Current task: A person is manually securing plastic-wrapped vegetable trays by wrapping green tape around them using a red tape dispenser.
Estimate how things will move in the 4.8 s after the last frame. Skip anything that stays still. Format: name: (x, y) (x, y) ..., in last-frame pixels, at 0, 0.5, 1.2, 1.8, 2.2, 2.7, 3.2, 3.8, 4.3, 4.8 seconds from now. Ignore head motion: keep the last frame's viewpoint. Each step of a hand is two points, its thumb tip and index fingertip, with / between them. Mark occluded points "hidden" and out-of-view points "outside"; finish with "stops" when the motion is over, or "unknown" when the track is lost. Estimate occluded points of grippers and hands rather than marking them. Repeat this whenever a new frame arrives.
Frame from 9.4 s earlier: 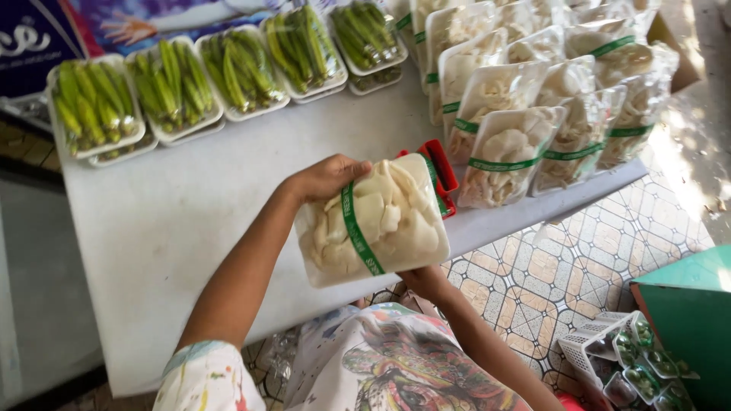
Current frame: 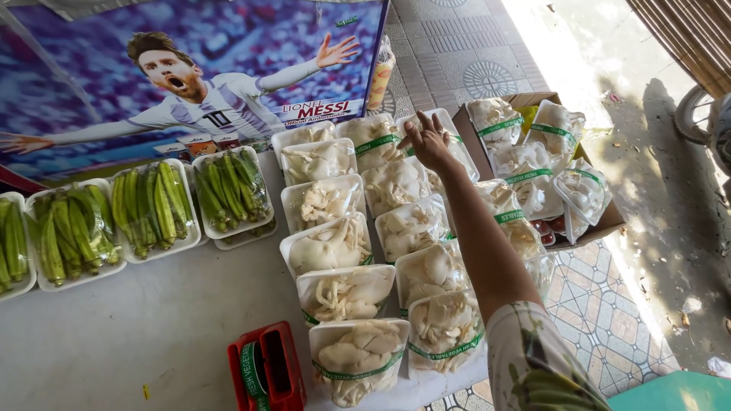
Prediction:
wrapped tray of okra: (6, 243) (6, 243) (6, 243) (6, 243) (6, 243) (6, 243) (6, 243) outside outside outside
right hand: (405, 120)/(393, 142) (412, 179)/(408, 193) (452, 252)/(452, 247) (395, 289)/(394, 280) (365, 230)/(368, 228) (350, 173)/(348, 162) (286, 155)/(278, 136) (279, 406)/(278, 388) outside outside

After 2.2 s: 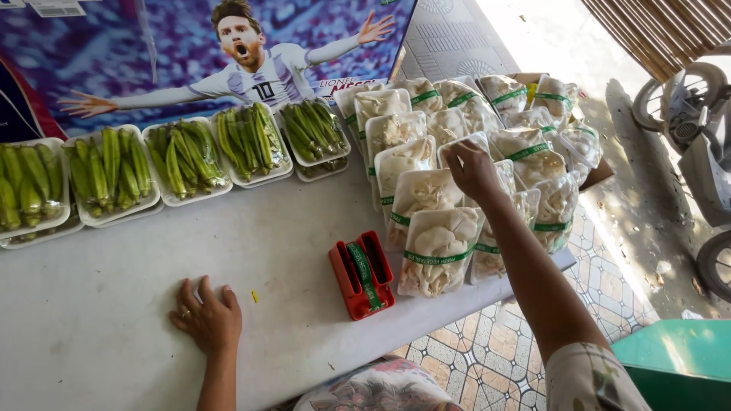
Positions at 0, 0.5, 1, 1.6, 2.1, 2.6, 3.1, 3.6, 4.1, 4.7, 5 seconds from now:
wrapped tray of okra: (25, 186) (25, 186) (25, 186) (36, 188) (39, 186) outside outside (157, 247) (246, 276) (235, 280) (235, 280)
left hand: (224, 288)/(207, 281) (218, 293)/(202, 285) (215, 294)/(201, 284) (10, 230)/(37, 226) outside/(27, 215) outside outside (104, 252)/(100, 243) (196, 261)/(200, 266) (394, 329)/(396, 315) (378, 312)/(394, 306)
right hand: (445, 151)/(443, 153) (416, 117)/(410, 111) (375, 93)/(367, 79) (397, 284)/(391, 273) (429, 333)/(421, 326) (413, 333)/(407, 324) (403, 307)/(405, 296) (404, 295)/(401, 292) (390, 284)/(395, 288) (381, 291)/(384, 293) (395, 339)/(399, 351)

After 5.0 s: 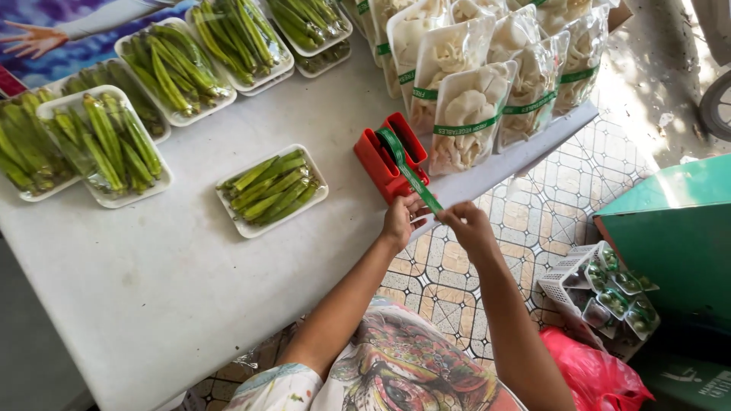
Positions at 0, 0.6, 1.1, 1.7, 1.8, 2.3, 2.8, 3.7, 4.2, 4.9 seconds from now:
wrapped tray of okra: (272, 190) (272, 190) (272, 190) (272, 190) (272, 190) (271, 188) (269, 187) (266, 198) (293, 226) (287, 106)
strip of green printed tape: (427, 198) (444, 237) (359, 214) (278, 190) (280, 190) (282, 192) (284, 196) (259, 211) (278, 240) (289, 100)
left hand: (413, 195)/(426, 188) (425, 186)/(428, 183) (347, 180)/(334, 149) (263, 148)/(263, 146) (263, 150)/(265, 150) (265, 155)/(255, 149) (274, 136)/(269, 166) (271, 141)/(267, 188) (300, 162)/(290, 210) (244, 92)/(269, 110)
right hand: (437, 212)/(442, 223) (467, 274)/(466, 284) (386, 262)/(384, 270) (305, 228)/(301, 232) (306, 228)/(302, 231) (307, 228)/(304, 231) (309, 230)/(307, 233) (308, 238)/(314, 241) (337, 212)/(339, 205) (378, 178)/(420, 142)

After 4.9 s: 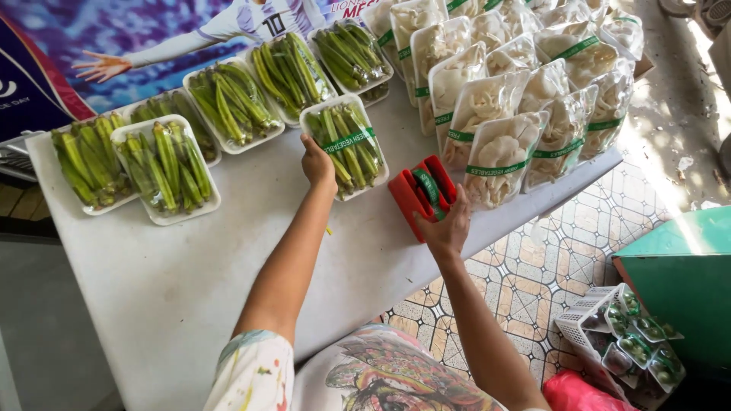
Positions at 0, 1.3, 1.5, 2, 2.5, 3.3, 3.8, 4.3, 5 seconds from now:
wrapped tray of okra: (345, 146) (397, 155) stops
wrapped tray of okra: (166, 169) (177, 171) (190, 174) (276, 231) stops
red tape dispenser: (424, 198) (376, 240) stops
strip of green printed tape: (346, 140) (394, 148) stops
strip of green printed tape: hidden hidden hidden hidden hidden (448, 306) (447, 311) (340, 265) (281, 226)
left hand: (304, 130)/(319, 144) (149, 176)/(167, 191) (166, 172)/(166, 185) (264, 205)/(253, 219) (401, 310)/(405, 301) (411, 264)/(423, 254) (414, 269)/(424, 268) (320, 241)/(307, 219) (256, 191)/(257, 188)
right hand: (416, 213)/(461, 182) (374, 275)/(414, 220) (404, 252)/(425, 227) (397, 247)/(400, 250) (398, 252)/(401, 256) (479, 341)/(482, 351) (478, 336)/(476, 345) (369, 301)/(372, 309) (304, 257)/(305, 263)

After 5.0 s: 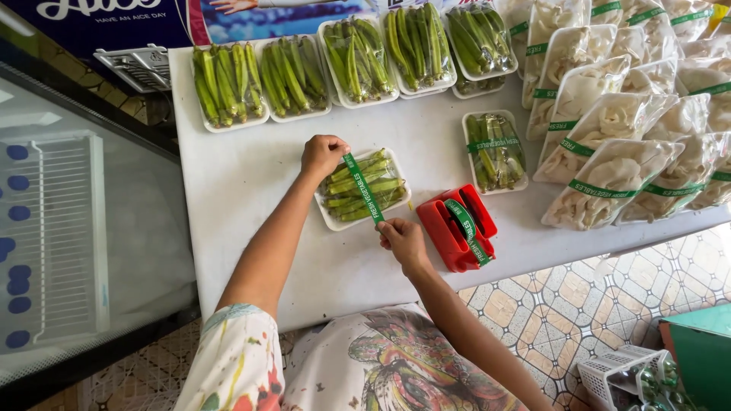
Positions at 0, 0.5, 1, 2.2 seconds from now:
left hand: (348, 149)/(348, 147) (347, 156)/(341, 148) (363, 148)/(351, 168) (353, 147)/(342, 163)
right hand: (380, 223)/(377, 229) (376, 226)/(374, 233) (377, 226)/(373, 231) (488, 230)/(486, 237)

